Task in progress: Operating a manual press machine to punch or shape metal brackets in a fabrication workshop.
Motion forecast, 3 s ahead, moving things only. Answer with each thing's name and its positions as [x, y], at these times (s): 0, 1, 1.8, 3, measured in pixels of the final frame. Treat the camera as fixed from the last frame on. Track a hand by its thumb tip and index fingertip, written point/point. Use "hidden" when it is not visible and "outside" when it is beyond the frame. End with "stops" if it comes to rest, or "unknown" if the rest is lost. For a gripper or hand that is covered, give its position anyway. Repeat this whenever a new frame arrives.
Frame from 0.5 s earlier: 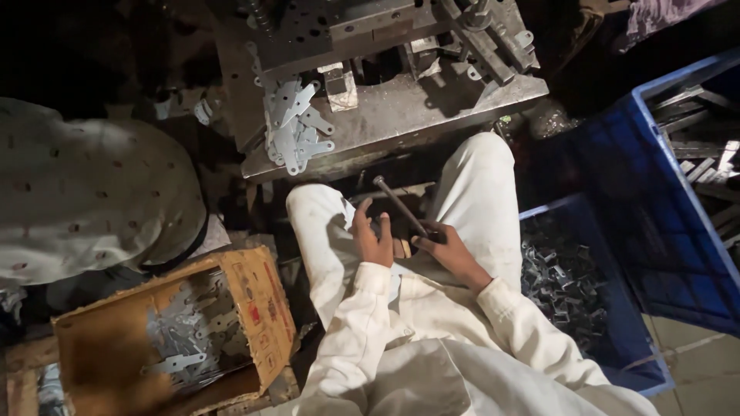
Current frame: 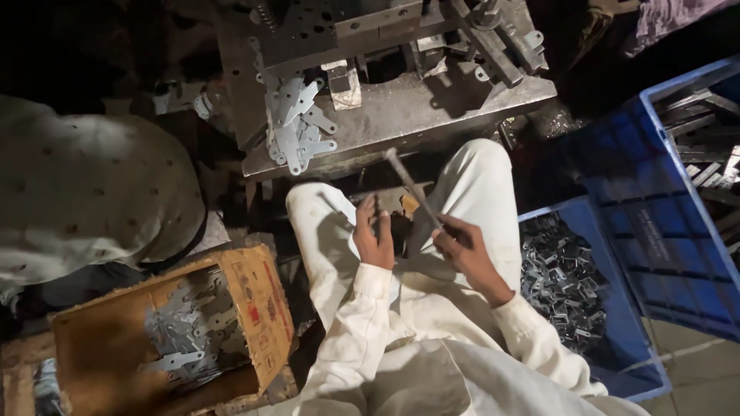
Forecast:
long metal rod: [416, 192] [435, 28] [408, 64] [391, 236]
left hand: [384, 213]/[371, 196] [308, 49]/[362, 36] [302, 40]/[333, 31] [313, 125]/[306, 118]
right hand: [432, 236]/[429, 221] [468, 71]/[453, 35] [447, 122]/[435, 87] [408, 262]/[402, 242]

